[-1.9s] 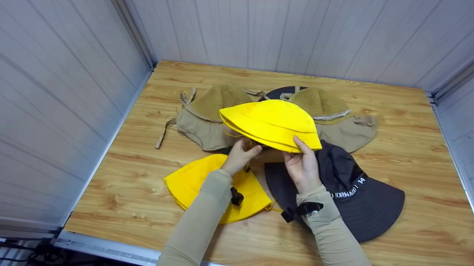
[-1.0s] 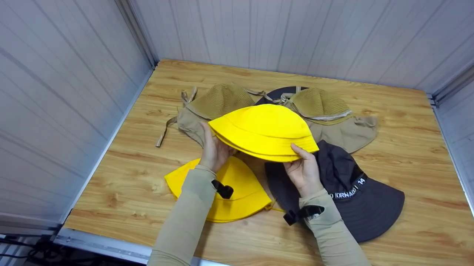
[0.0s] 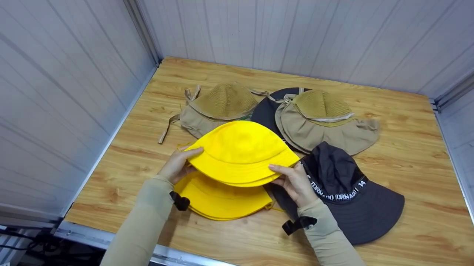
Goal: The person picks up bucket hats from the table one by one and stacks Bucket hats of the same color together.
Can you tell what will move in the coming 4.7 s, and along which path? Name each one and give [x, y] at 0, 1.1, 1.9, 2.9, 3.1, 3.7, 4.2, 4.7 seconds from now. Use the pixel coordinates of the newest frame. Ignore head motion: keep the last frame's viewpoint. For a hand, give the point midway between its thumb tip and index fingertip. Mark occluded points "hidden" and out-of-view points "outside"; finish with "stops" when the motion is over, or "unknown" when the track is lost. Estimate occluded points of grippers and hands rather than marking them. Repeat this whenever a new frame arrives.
yellow bucket hat: [242, 152] [218, 180] [219, 182] [221, 183] [222, 182] [230, 190] stops
black bucket hat with white lettering: [267, 113] [267, 113] [267, 113] [267, 113] [267, 113] [267, 113] [271, 122] hidden
left hand: [204, 146] [181, 171] [179, 170] [183, 164] [194, 160] [246, 144] [255, 128] unknown
right hand: [272, 158] [255, 183] [254, 188] [253, 187] [257, 182] [299, 157] [304, 159] unknown

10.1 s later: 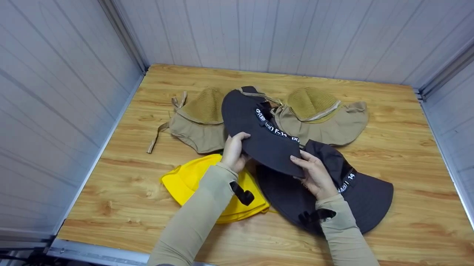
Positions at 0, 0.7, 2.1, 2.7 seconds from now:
black bucket hat with white lettering: [262, 131] [264, 131] [272, 137] hidden
left hand: [242, 129] [246, 135] [250, 135] unknown
right hand: [289, 152] [304, 145] [300, 147] unknown

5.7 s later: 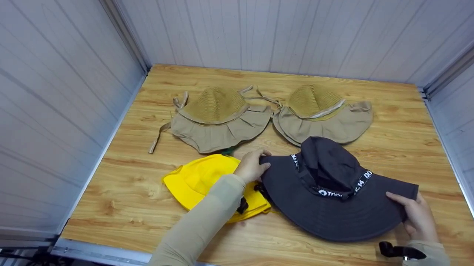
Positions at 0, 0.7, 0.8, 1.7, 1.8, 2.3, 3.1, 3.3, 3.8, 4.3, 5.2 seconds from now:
tan ruffled hat with woven crown: [321, 115] [321, 115] [321, 115] [321, 115] [321, 115] [321, 115] [321, 115] [321, 115] [321, 116] [300, 115] [296, 117]
left hand: [269, 158] [269, 162] [271, 162] [275, 175] [275, 175] [276, 176] [283, 137] [281, 129] [281, 122] [269, 120] [264, 118]
right hand: [388, 187] [384, 191] [390, 190] [354, 184] stops

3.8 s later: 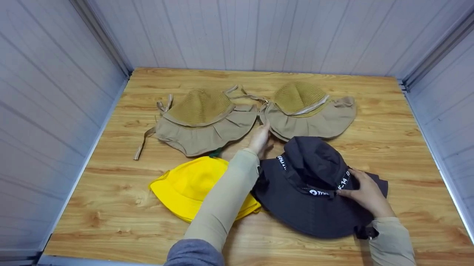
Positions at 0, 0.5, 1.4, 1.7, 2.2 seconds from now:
tan ruffled hat with woven crown: [305, 112] [285, 113] [281, 115] [277, 113] [269, 108]
left hand: [267, 120] [255, 119] [250, 117] [245, 116] [240, 112]

